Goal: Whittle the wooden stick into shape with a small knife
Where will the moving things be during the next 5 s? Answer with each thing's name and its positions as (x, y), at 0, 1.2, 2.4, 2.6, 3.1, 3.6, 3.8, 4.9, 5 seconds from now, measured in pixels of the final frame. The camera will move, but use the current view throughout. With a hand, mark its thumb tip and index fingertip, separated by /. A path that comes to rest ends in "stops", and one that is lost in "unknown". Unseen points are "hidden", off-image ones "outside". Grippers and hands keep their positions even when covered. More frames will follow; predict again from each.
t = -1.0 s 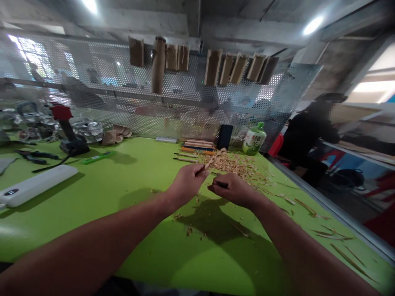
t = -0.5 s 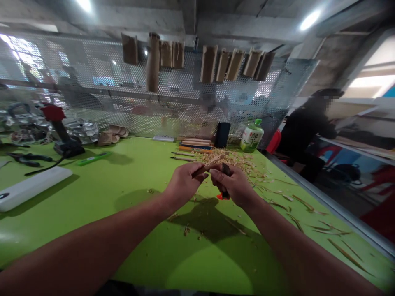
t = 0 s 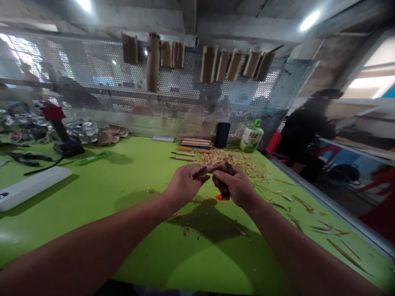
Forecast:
left hand: (207, 177)/(204, 182) (210, 177)/(208, 184) (211, 172)/(211, 174) (212, 172)/(213, 174) (212, 173)/(214, 174) (212, 174)/(214, 177) (213, 174)/(213, 179) (212, 175)/(207, 184) (212, 174)/(209, 184)
right hand: (213, 171)/(214, 178) (213, 170)/(213, 175) (214, 177)/(206, 178) (215, 178)/(208, 181) (215, 178)/(211, 181) (215, 179)/(210, 180) (214, 179)/(209, 181) (214, 176)/(212, 181) (215, 176)/(213, 180)

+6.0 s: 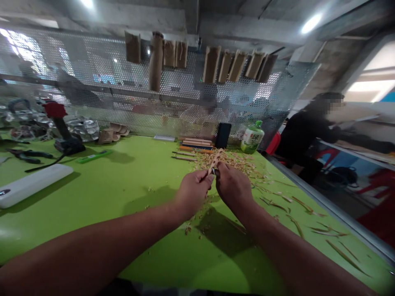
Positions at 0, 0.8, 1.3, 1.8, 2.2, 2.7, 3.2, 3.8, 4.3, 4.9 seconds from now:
carved wooden stick: (210, 171) (202, 166) (204, 166) (206, 167) (205, 167) (205, 168) (206, 168) (208, 170) (204, 167) (207, 167)
black and orange utility knife: (222, 178) (222, 174) (223, 171) (222, 172) (222, 172) (221, 172) (222, 173) (227, 181) (229, 181) (222, 178)
left hand: (214, 177)/(210, 187) (209, 169)/(209, 171) (208, 169)/(207, 177) (210, 173)/(209, 181) (209, 173)/(209, 180) (210, 172)/(206, 180) (211, 173)/(207, 181) (213, 175)/(206, 184) (208, 173)/(203, 181) (210, 172)/(213, 173)
right hand: (217, 172)/(216, 170) (209, 176)/(210, 175) (216, 170)/(217, 176) (214, 170)/(216, 175) (213, 170)/(216, 175) (213, 169)/(217, 175) (213, 170)/(216, 178) (212, 171)/(220, 183) (217, 175)/(226, 188) (213, 175)/(211, 179)

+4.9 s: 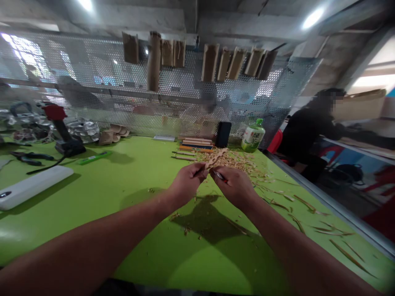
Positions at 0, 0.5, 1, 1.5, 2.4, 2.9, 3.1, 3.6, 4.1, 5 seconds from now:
carved wooden stick: (207, 167) (210, 168) (210, 168) (210, 170) (211, 171) (199, 164) (201, 161) (205, 162) (201, 166) (189, 162)
black and orange utility knife: (222, 178) (222, 178) (222, 178) (222, 179) (224, 179) (226, 168) (223, 170) (222, 172) (223, 174) (221, 177)
left hand: (209, 172)/(212, 172) (211, 173)/(214, 175) (211, 174)/(215, 175) (213, 173)/(209, 181) (213, 175)/(209, 186) (203, 171)/(205, 176) (204, 168)/(207, 170) (208, 167)/(213, 168) (203, 163)/(208, 169) (205, 163)/(204, 162)
right hand: (213, 174)/(211, 179) (216, 175)/(210, 172) (217, 176)/(212, 177) (218, 178)/(214, 180) (219, 174)/(217, 176) (220, 167)/(217, 158) (215, 167)/(216, 166) (213, 171)/(212, 170) (212, 173)/(216, 171) (210, 176)/(213, 183)

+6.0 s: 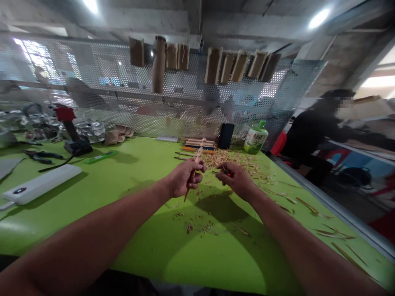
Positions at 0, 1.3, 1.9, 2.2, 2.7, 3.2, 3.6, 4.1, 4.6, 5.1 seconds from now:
carved wooden stick: (194, 170) (197, 176) (200, 179) (194, 183) (199, 183) stops
black and orange utility knife: (228, 173) (227, 175) (234, 180) (233, 183) (222, 188) stops
left hand: (204, 169)/(205, 165) (204, 174)/(208, 176) (209, 178)/(204, 183) (196, 185)/(195, 188) stops
right hand: (214, 174)/(216, 172) (217, 163)/(220, 162) (219, 170)/(224, 174) (223, 176)/(224, 178) (213, 184)/(213, 184) (211, 184)/(213, 185) (210, 183)/(213, 186) (211, 183)/(213, 186) (214, 184)/(213, 186) (210, 184)/(213, 189)

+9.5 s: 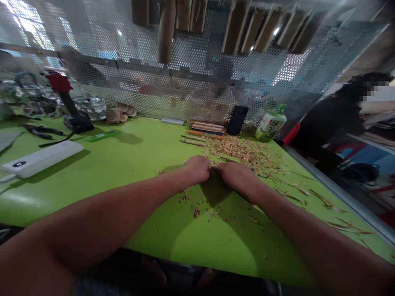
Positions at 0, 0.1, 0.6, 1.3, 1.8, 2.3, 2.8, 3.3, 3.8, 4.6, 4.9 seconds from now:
carved wooden stick: (209, 168) (209, 168) (209, 168) (209, 168) (209, 168) (209, 168) (209, 167) (215, 144) (223, 152) stops
black and orange utility knife: (232, 178) (235, 181) (236, 183) (230, 176) (229, 177) (235, 182) (244, 183) (236, 166) stops
left hand: (205, 172)/(205, 173) (205, 172)/(205, 173) (205, 171)/(204, 173) (205, 173)/(205, 173) (204, 172)/(204, 174) (205, 172)/(205, 173) (208, 166)/(204, 169) (217, 148)/(214, 153) (226, 159)/(228, 158) (228, 159)/(228, 163) (228, 160)/(227, 163)
right hand: (216, 170)/(218, 176) (216, 170)/(217, 177) (219, 168)/(221, 175) (216, 168)/(222, 175) (217, 170)/(222, 175) (216, 170)/(218, 177) (224, 162)/(228, 174) (224, 162)/(223, 167) (224, 164)/(222, 166) (226, 165)/(219, 162) (227, 166)/(219, 164)

